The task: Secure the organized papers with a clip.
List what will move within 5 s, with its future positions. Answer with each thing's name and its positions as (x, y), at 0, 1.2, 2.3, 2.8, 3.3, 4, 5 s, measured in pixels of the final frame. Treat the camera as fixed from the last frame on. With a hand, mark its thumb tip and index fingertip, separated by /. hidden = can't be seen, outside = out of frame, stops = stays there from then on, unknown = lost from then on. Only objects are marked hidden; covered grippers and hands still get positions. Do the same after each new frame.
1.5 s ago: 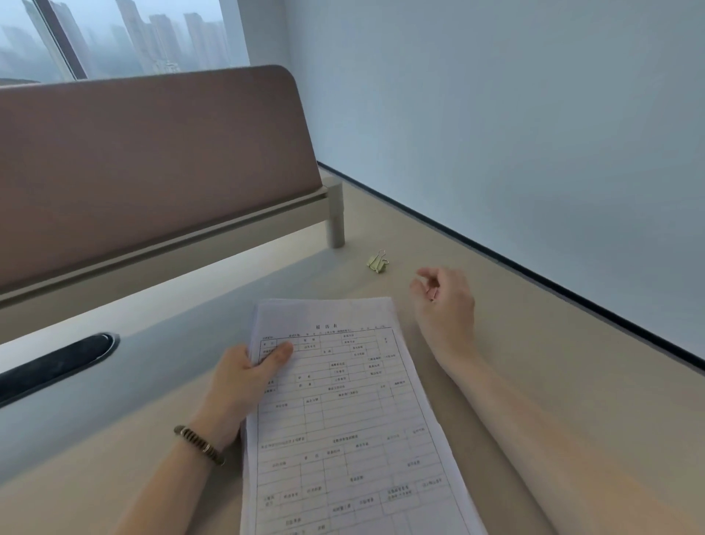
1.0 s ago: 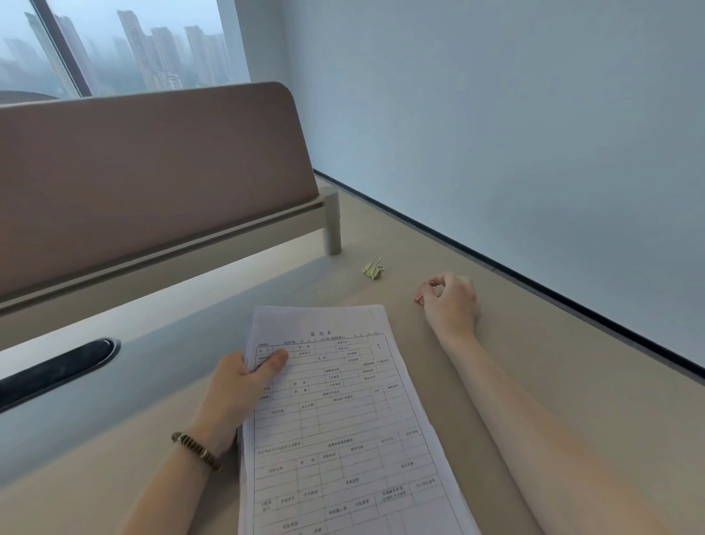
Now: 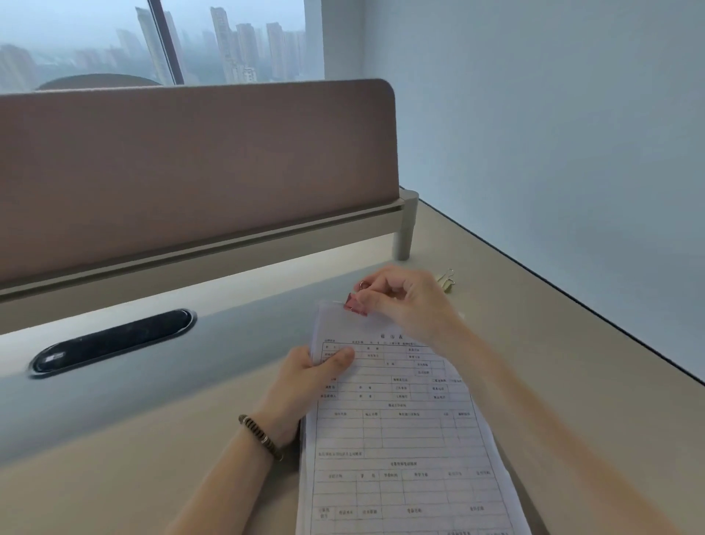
stack of printed forms: (401, 432) (389, 431) (390, 437) (388, 438) (387, 435) (389, 441) (384, 441)
pink binder clip: (356, 304) (352, 299) (354, 293) (349, 300) (337, 306) (334, 311) (337, 305)
left hand: (352, 353)/(359, 360) (348, 348)/(359, 358) (348, 349)/(360, 356) (338, 334)/(352, 348) (332, 326)/(330, 354) (335, 325)/(329, 356) (323, 314)/(332, 350)
right hand: (359, 299)/(361, 307) (350, 285)/(358, 298) (347, 271)/(354, 297) (342, 281)/(357, 300) (329, 286)/(347, 304) (321, 290)/(341, 308) (327, 286)/(338, 307)

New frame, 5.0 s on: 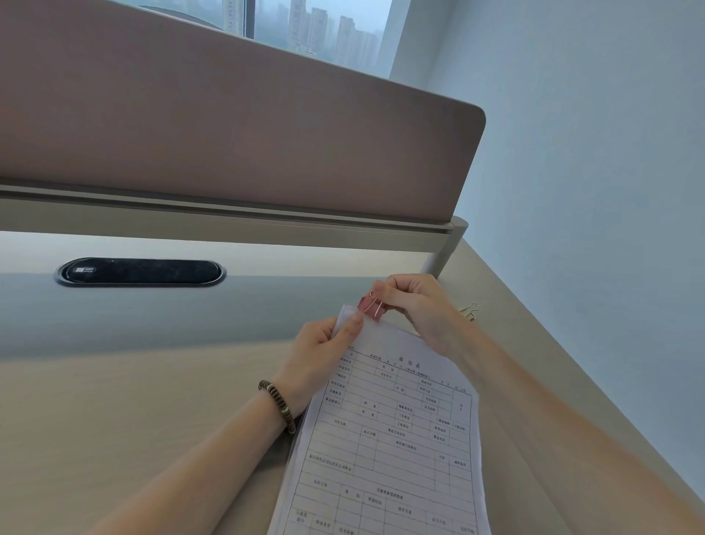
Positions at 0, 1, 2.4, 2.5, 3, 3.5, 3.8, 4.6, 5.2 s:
pink binder clip: (372, 306) (374, 309) (362, 321) stops
yellow binder clip: (468, 314) (468, 314) (468, 314) (468, 314) (468, 314) (468, 317) (463, 317) (413, 336) (422, 332)
left hand: (363, 311)/(354, 346) (360, 316)/(369, 328) (370, 339)/(366, 338) (370, 341)/(367, 341) (370, 342)/(367, 342) (373, 355)/(369, 343) (366, 358)/(369, 339) (365, 354)/(370, 346) (367, 355)/(373, 344)
right hand: (369, 285)/(370, 308) (371, 287)/(374, 305) (355, 300)/(366, 322) (362, 297)/(366, 318) (466, 298)/(466, 295) (464, 308)/(467, 315) (449, 296)/(450, 313) (396, 316)/(402, 332) (410, 308)/(418, 327)

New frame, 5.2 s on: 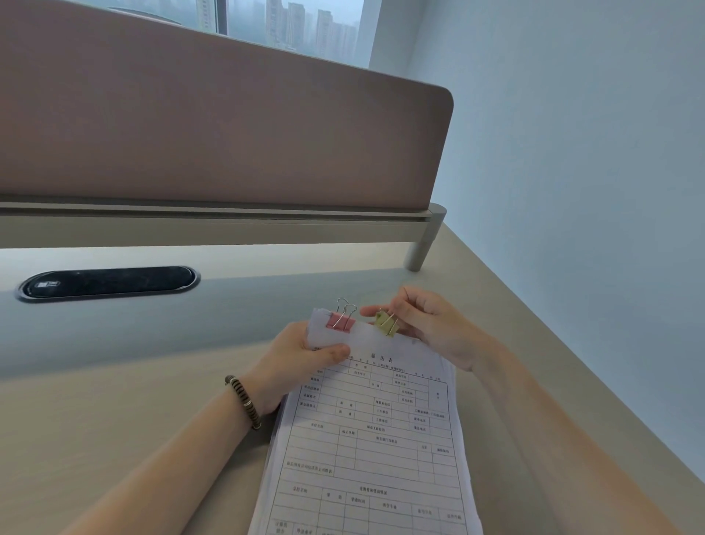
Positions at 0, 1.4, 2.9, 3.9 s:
stack of printed forms: (368, 450) (367, 452) (369, 457) (428, 394)
pink binder clip: (340, 321) (338, 320) (333, 317) (376, 284)
yellow binder clip: (387, 323) (392, 335) (439, 346) (472, 298)
left hand: (347, 351)/(352, 339) (341, 350)/(344, 340) (348, 346)/(351, 347) (367, 305)/(365, 319)
right hand: (388, 300)/(396, 319) (386, 314)/(394, 332) (449, 352)/(434, 361) (474, 314)/(468, 342)

